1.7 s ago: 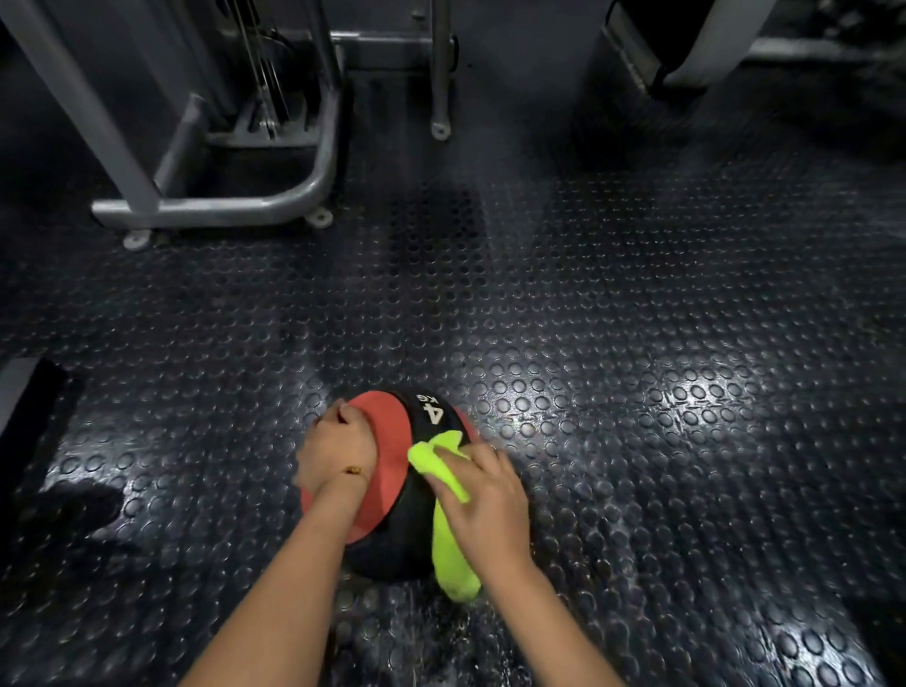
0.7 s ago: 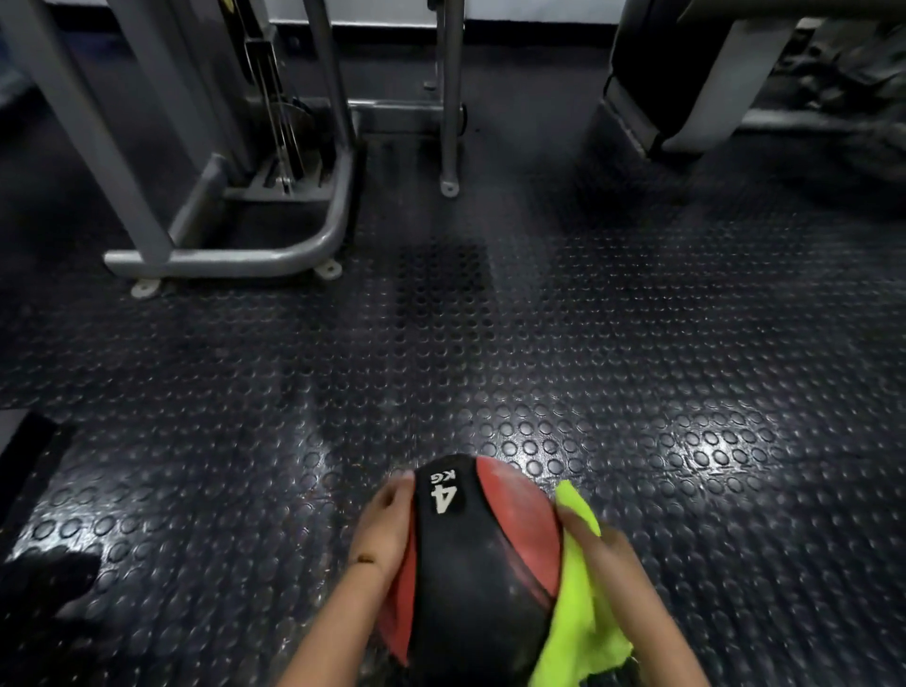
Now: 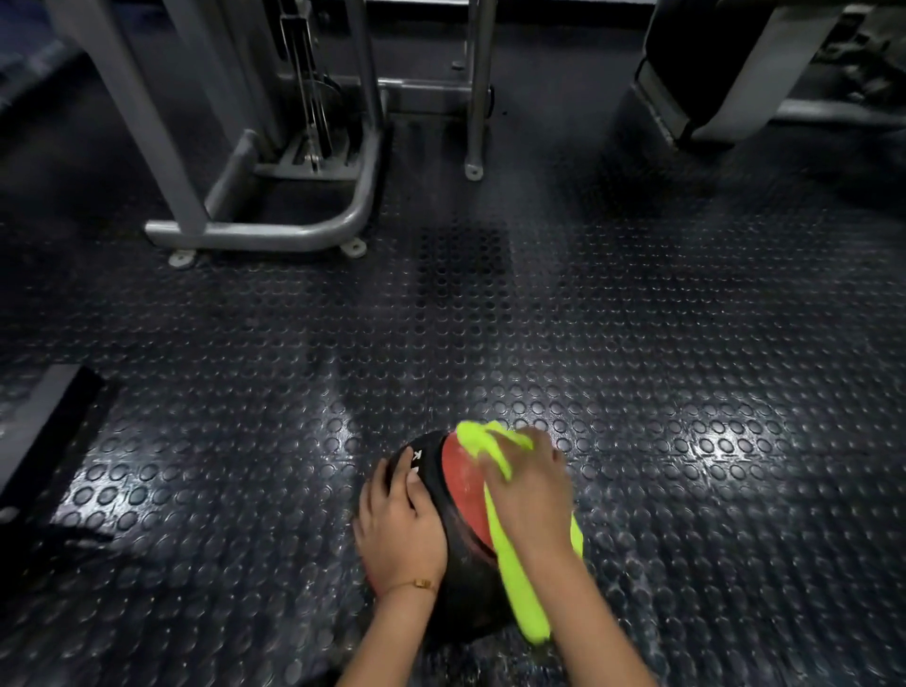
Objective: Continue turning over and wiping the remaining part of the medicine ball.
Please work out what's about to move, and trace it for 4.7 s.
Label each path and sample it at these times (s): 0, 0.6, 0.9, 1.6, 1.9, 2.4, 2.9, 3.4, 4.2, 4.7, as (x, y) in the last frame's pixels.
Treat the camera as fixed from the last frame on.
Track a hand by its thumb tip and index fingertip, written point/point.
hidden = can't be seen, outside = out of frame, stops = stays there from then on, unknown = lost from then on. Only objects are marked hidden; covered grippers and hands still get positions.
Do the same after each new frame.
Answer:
red and black medicine ball: (459, 535) (460, 540) (467, 560) (464, 553) (465, 562) (459, 560) (460, 563) (461, 557) (461, 544) (460, 548)
neon yellow-green towel: (514, 524) (521, 514) (528, 531) (511, 564) (513, 535) (513, 533) (515, 569) (522, 545) (516, 529) (509, 518)
left hand: (411, 474)/(410, 446) (404, 479)/(406, 446) (412, 518)/(413, 476) (408, 497)/(414, 461) (411, 510)/(417, 470) (408, 509)/(414, 467) (415, 479)/(417, 453) (409, 479)/(413, 451) (412, 459)/(413, 439) (404, 465)/(409, 443)
right hand: (483, 448)/(489, 427) (471, 473)/(479, 463) (488, 451)/(503, 450) (469, 514)/(479, 500) (458, 466)/(472, 454) (460, 451)/(481, 438) (479, 481)/(495, 472) (490, 452)/(511, 451) (476, 438)/(492, 433) (455, 451)/(470, 434)

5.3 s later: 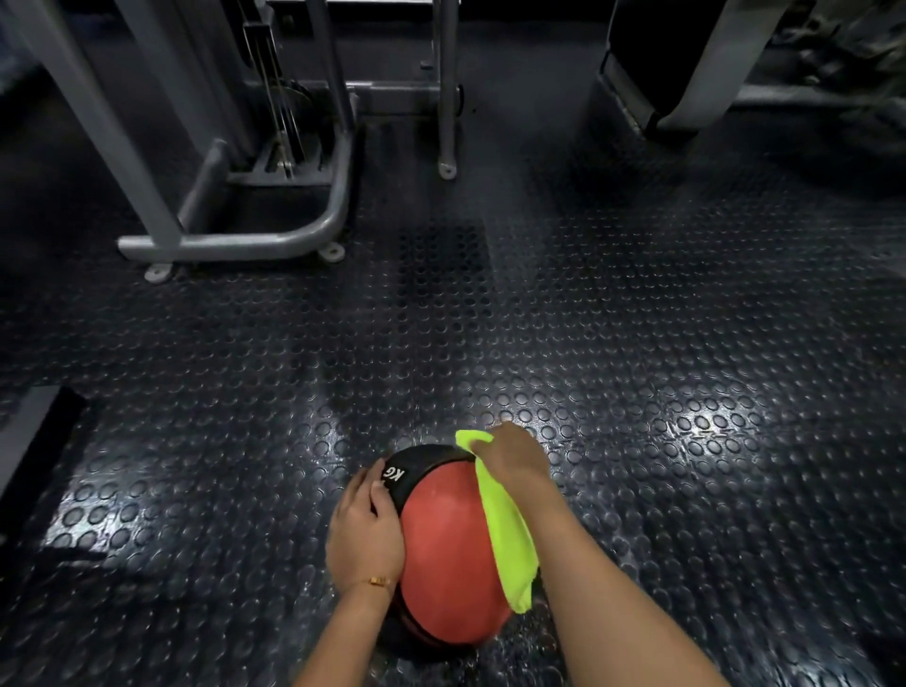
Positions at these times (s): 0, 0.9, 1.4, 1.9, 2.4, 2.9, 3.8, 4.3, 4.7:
red and black medicine ball: (433, 551) (442, 524) (419, 529) (412, 525) (387, 529) (379, 536) (381, 532) (358, 528) (354, 520)
neon yellow-green towel: (505, 521) (504, 551) (504, 540) (496, 515) (454, 523) (473, 519) (433, 494) (420, 543) (438, 545)
left hand: (372, 479)/(380, 454) (425, 441)/(422, 418) (365, 458)/(378, 436) (359, 446)/(377, 427) (320, 454)/(330, 435) (312, 460)/(330, 440) (312, 455)/(331, 438) (280, 453)/(292, 440) (332, 434)/(300, 433)
right hand: (472, 439)/(489, 435) (498, 482)/(508, 471) (487, 457)/(493, 480) (465, 444)/(478, 441) (414, 459)/(424, 448) (443, 445)/(461, 447) (387, 486)/(395, 470) (398, 523)/(400, 487) (437, 474)/(445, 476)

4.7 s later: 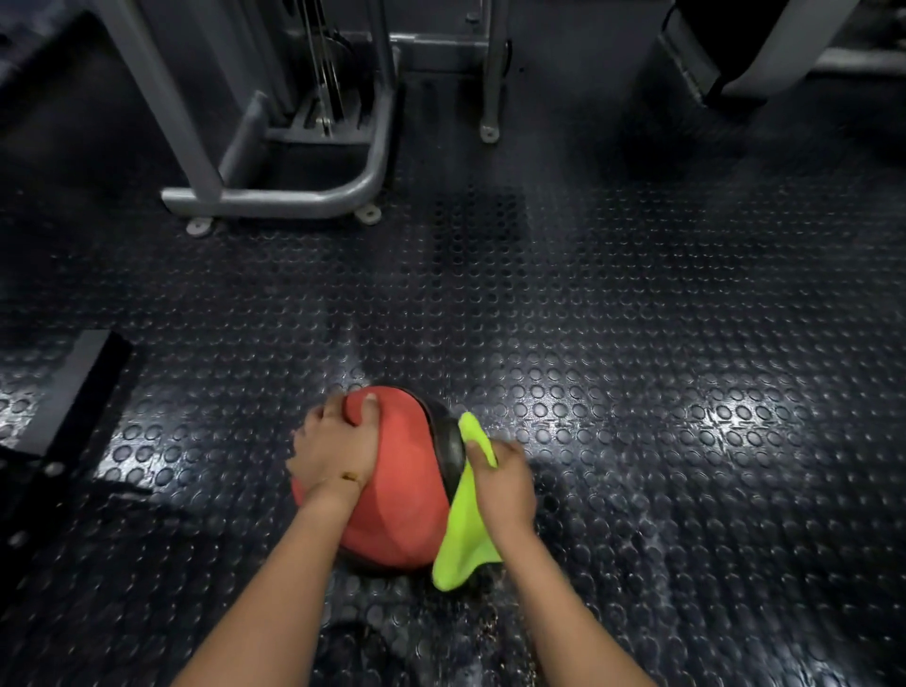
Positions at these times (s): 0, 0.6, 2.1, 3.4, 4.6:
red and black medicine ball: (386, 479) (386, 484) (388, 514) (381, 514) (407, 510)
neon yellow-green towel: (467, 510) (454, 545) (455, 536) (420, 547) (477, 520)
left hand: (368, 393)/(336, 391) (372, 404)/(340, 396) (373, 455)/(356, 418) (364, 450)/(363, 417) (351, 454)/(328, 424)
right hand: (470, 441)/(477, 444) (461, 468)/(461, 479) (444, 461)/(450, 467) (401, 553)/(404, 507) (460, 435)/(475, 438)

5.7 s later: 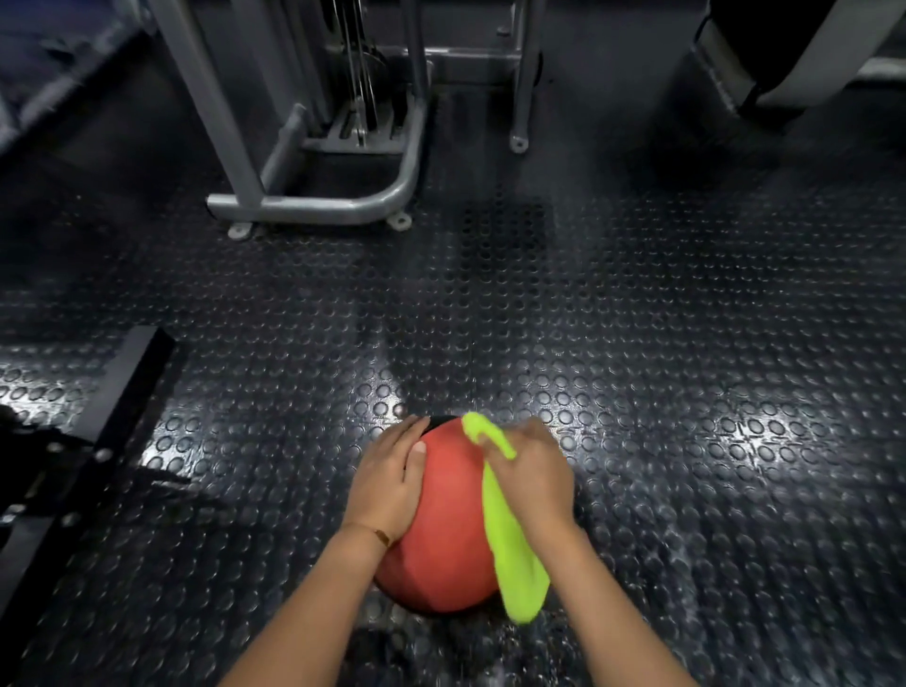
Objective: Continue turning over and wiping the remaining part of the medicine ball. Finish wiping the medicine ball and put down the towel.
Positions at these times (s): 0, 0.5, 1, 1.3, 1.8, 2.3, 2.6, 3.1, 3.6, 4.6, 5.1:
red and black medicine ball: (453, 514) (442, 509) (493, 509) (481, 494) (479, 492) (484, 491) (478, 510) (483, 526) (474, 536) (449, 543) (445, 526)
neon yellow-green towel: (505, 521) (542, 502) (583, 556) (526, 517) (516, 509) (525, 508) (534, 541) (553, 573) (554, 536) (505, 545) (570, 558)
left hand: (420, 440)/(427, 415) (412, 423)/(412, 405) (450, 415)/(442, 413) (426, 413)/(424, 400) (421, 441)/(416, 416) (423, 441)/(417, 411) (447, 423)/(432, 407) (448, 463)/(431, 432) (439, 490)/(429, 451) (402, 465)/(416, 439) (400, 425)/(399, 427)
right hand: (484, 435)/(498, 433) (530, 428)/(529, 448) (591, 475)/(583, 491) (494, 512)/(509, 461) (491, 444)/(503, 438) (492, 443)/(502, 427) (520, 461)/(527, 454) (565, 481)/(564, 517) (524, 447)/(539, 449) (472, 448)/(483, 460) unknown

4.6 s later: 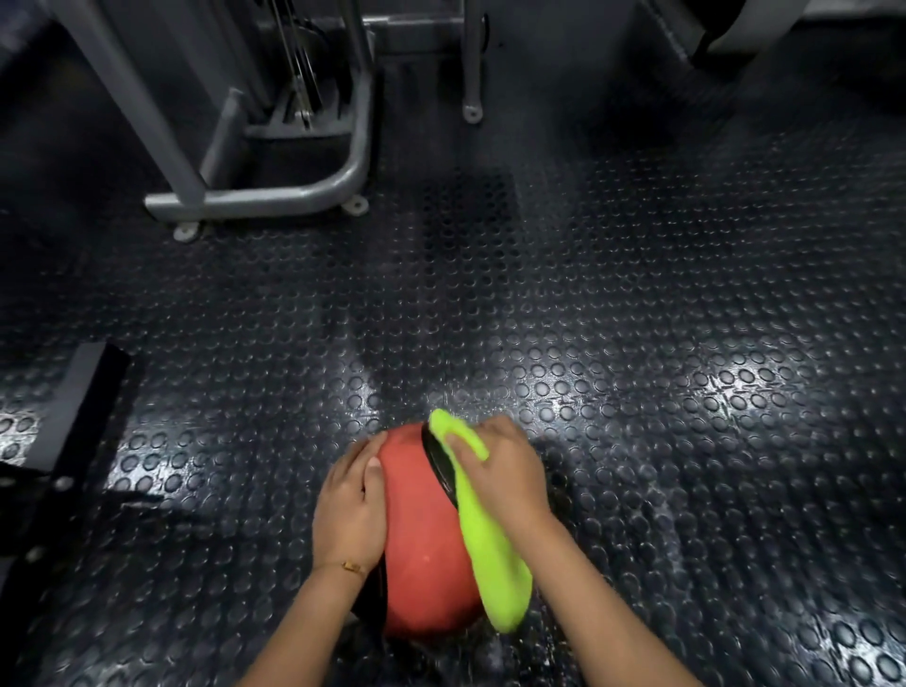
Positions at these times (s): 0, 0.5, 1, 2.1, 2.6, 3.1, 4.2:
red and black medicine ball: (429, 530) (426, 513) (511, 506) (426, 502) (424, 500) (430, 497) (430, 512)
neon yellow-green towel: (486, 524) (553, 529) (613, 533) (467, 483) (489, 485) (489, 503) (469, 503)
left hand: (372, 457)/(387, 429) (368, 416)/(370, 419) (465, 407)/(458, 413) (357, 465)/(355, 433) (367, 455)/(364, 424) (405, 429)/(406, 397) (350, 484)/(339, 462)

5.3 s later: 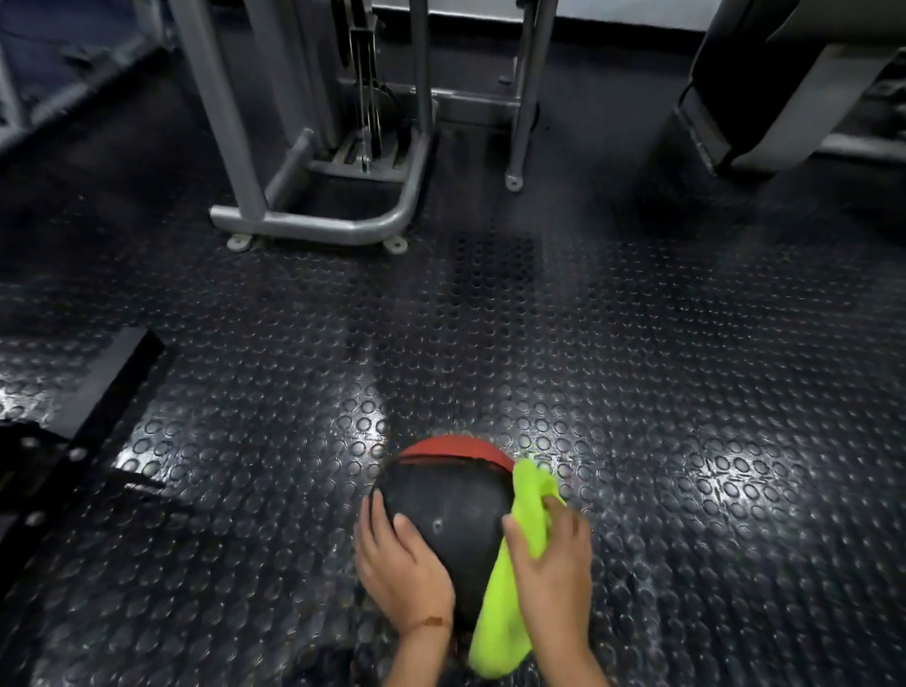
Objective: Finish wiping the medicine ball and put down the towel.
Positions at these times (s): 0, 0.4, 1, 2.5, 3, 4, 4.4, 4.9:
red and black medicine ball: (456, 538) (453, 512) (462, 522) (486, 506) (486, 506) (488, 500) (479, 497) (455, 498)
neon yellow-green towel: (514, 568) (483, 513) (491, 515) (534, 502) (553, 485) (562, 520) (551, 535) (531, 522)
left hand: (403, 510)/(389, 491) (405, 458)/(389, 440) (432, 471)/(431, 440) (463, 428)/(457, 410) (452, 433)/(449, 413) (430, 434)/(423, 417) (411, 440)/(405, 424) (377, 465)/(377, 449)
right hand: (503, 513)/(537, 497) (464, 506)/(471, 467) (475, 460)/(478, 434) (540, 449)/(547, 427) (551, 425)/(559, 417) (567, 466)/(566, 454) (570, 485)/(580, 471) (541, 466)/(544, 462)

